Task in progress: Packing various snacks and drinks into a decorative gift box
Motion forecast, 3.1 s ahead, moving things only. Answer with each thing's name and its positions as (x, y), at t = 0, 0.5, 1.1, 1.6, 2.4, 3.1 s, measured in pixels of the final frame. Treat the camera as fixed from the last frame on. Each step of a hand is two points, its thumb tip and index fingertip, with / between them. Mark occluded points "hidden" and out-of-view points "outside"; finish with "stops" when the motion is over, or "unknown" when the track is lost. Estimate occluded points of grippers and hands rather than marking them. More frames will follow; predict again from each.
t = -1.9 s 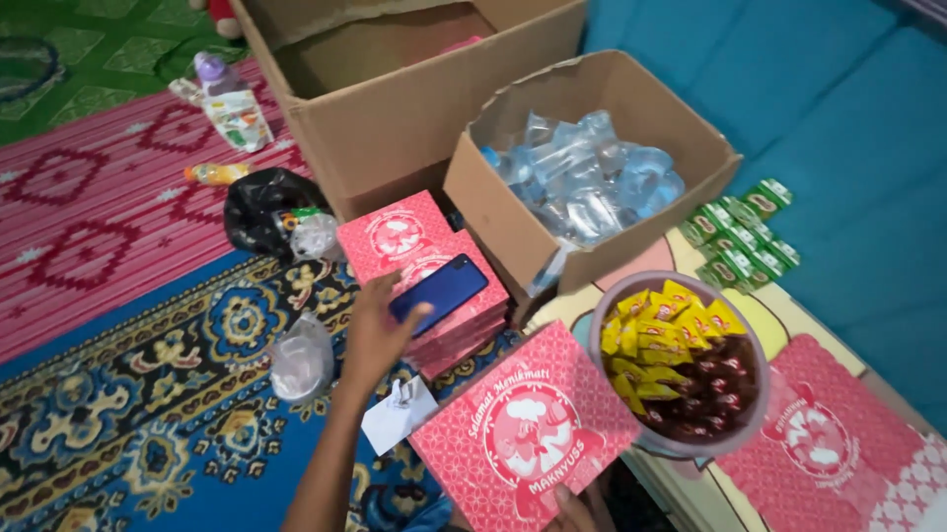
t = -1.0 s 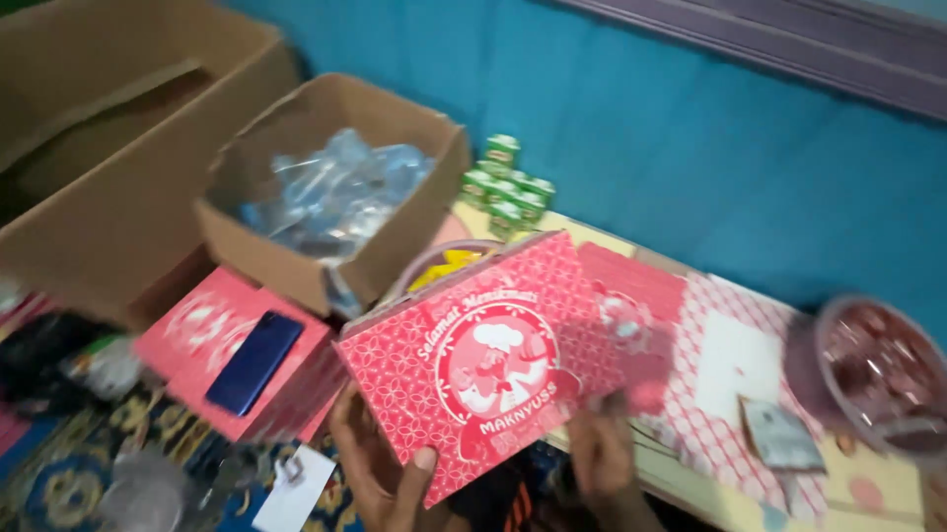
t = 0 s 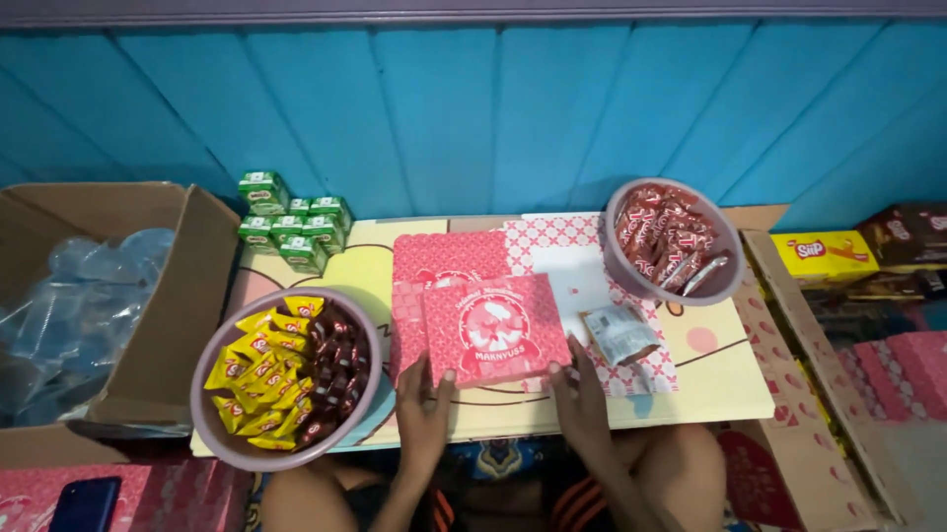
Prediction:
silver-white snack packet: (620, 334) (620, 334) (634, 360) (582, 490) (526, 475) (513, 472)
left hand: (451, 380)/(428, 355) (475, 441)/(432, 408) (561, 466)/(529, 407) (603, 517)/(589, 412) (561, 511)/(498, 427) (547, 497)/(480, 426)
right hand: (554, 375)/(569, 341) (715, 352)/(712, 334) (664, 353)/(660, 336) (595, 475)/(573, 438) (558, 479)/(551, 457) (537, 487)/(527, 464)

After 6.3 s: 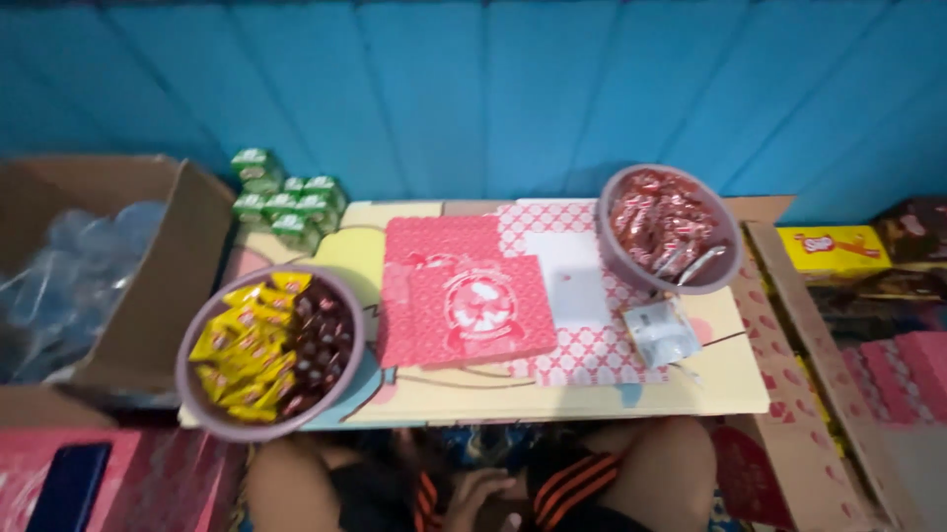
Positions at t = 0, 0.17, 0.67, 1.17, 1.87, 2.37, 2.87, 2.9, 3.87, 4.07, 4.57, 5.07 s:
left hand: (518, 516)/(511, 483) outside/(489, 507) outside/(375, 515) outside/(359, 528) outside/(435, 522) outside outside/(485, 521) outside/(469, 522) (439, 399)/(411, 353) (452, 384)/(423, 343) (459, 366)/(423, 325) (454, 369)/(420, 328)

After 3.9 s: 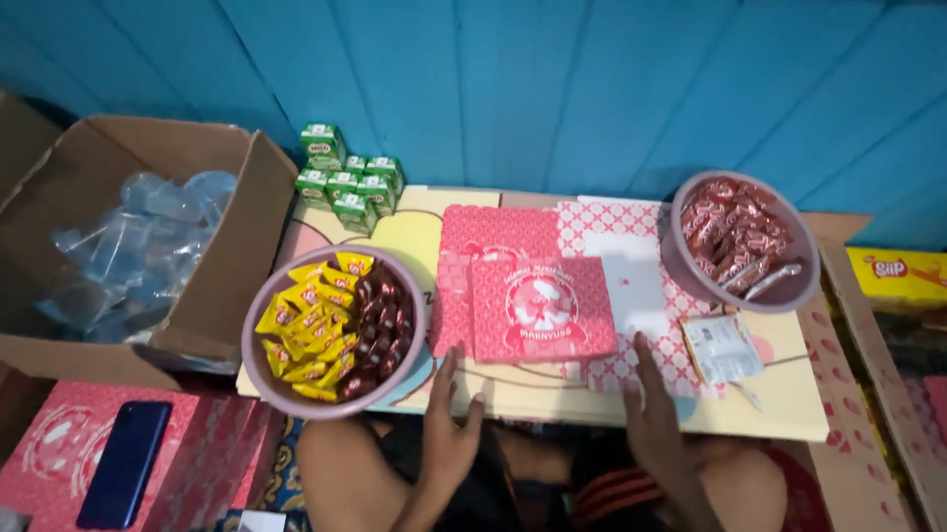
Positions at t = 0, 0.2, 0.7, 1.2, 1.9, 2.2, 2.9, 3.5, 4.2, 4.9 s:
pink decorative gift box: (542, 307) (536, 300) (538, 303) (534, 305) (537, 304) (531, 302) (531, 284) (537, 279) stops
left hand: (480, 402)/(453, 354) (493, 387)/(465, 343) (500, 369)/(466, 325) (493, 371)/(461, 328) (488, 368)/(465, 333) (485, 368)/(463, 336) (486, 369)/(462, 338) (484, 284)/(446, 247) (468, 238)/(470, 230) (474, 239)/(476, 248)
right hand: (630, 381)/(639, 338) (601, 384)/(612, 342) (560, 389)/(574, 347) (544, 381)/(538, 343) (558, 336)/(556, 297) (577, 279)/(563, 235) (560, 188)/(554, 168) (570, 205)/(551, 186) (636, 244)/(626, 245) (630, 217)/(621, 225)

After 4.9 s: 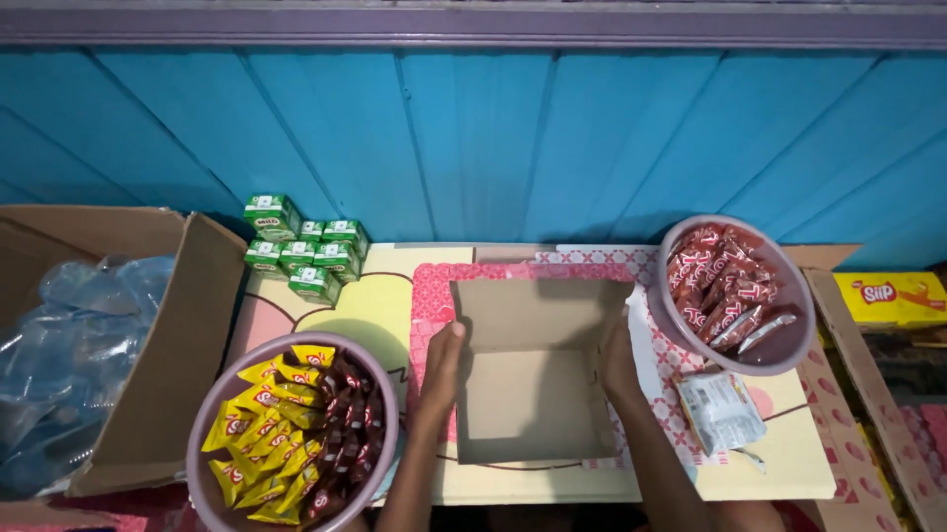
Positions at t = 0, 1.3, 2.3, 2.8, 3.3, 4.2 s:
pink decorative gift box: (536, 369) (550, 386) stops
left hand: (458, 323)/(462, 326) (453, 366)/(447, 343) outside outside outside outside
right hand: (626, 297)/(616, 297) (662, 346)/(631, 334) unknown

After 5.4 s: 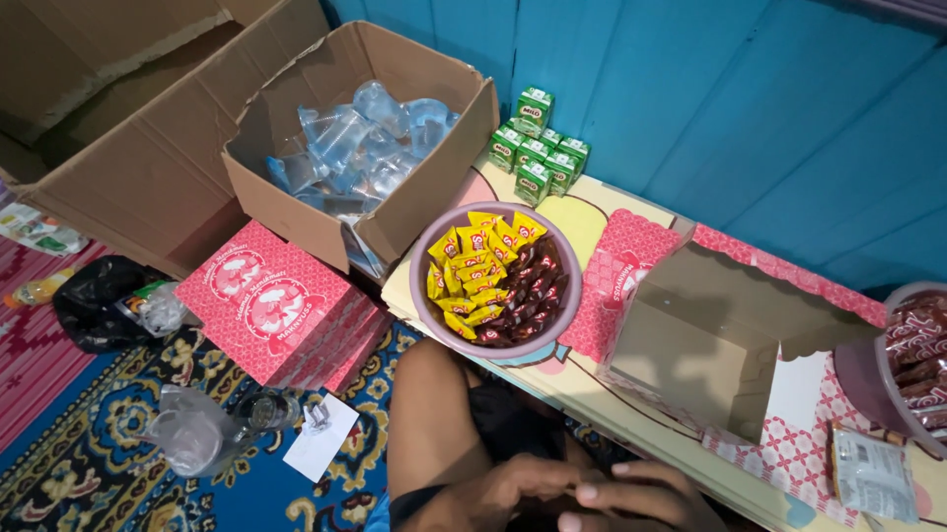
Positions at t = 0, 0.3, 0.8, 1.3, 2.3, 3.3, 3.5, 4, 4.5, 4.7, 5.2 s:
left hand: outside/(588, 510) outside/(592, 509) outside/(594, 516) outside/(597, 509) outside/(600, 505) outside/(585, 490) outside/(597, 502) outside/(604, 508) outside/(596, 506) outside/(591, 502) outside/(599, 515)
right hand: outside/(570, 515) outside/(571, 515) outside/(572, 521) outside/(573, 519) outside/(576, 518) outside/(575, 522) outside/(576, 524) outside/(577, 523) outside/(578, 527) stops

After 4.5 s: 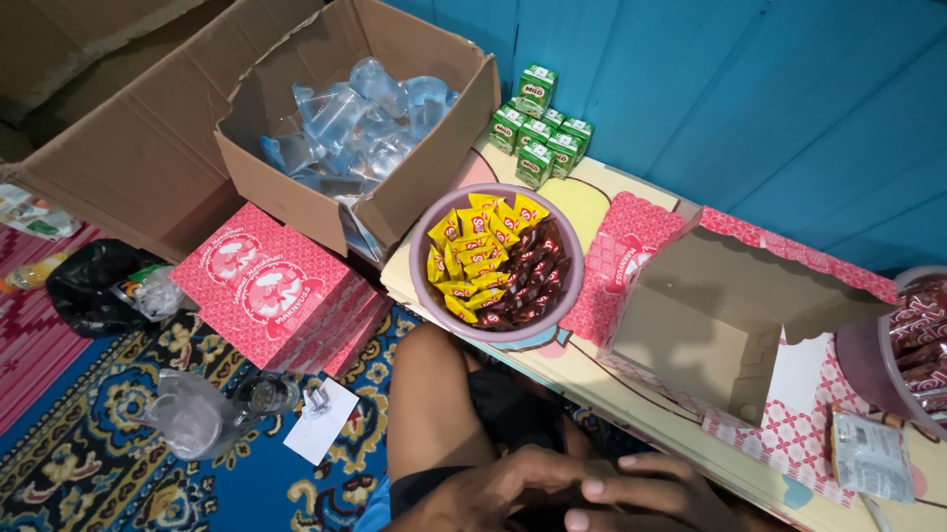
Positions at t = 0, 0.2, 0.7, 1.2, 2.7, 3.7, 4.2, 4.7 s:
left hand: outside/(596, 493) outside/(592, 490) outside/(599, 503) outside/(590, 507) (530, 527)/(568, 482) (454, 515)/(564, 479) (436, 484)/(520, 459) (441, 478)/(514, 450)
right hand: outside/(578, 514) outside/(577, 515) outside/(576, 521) outside/(577, 519) outside/(570, 509) (629, 470)/(611, 440) (693, 392)/(684, 349) (706, 388)/(702, 362)

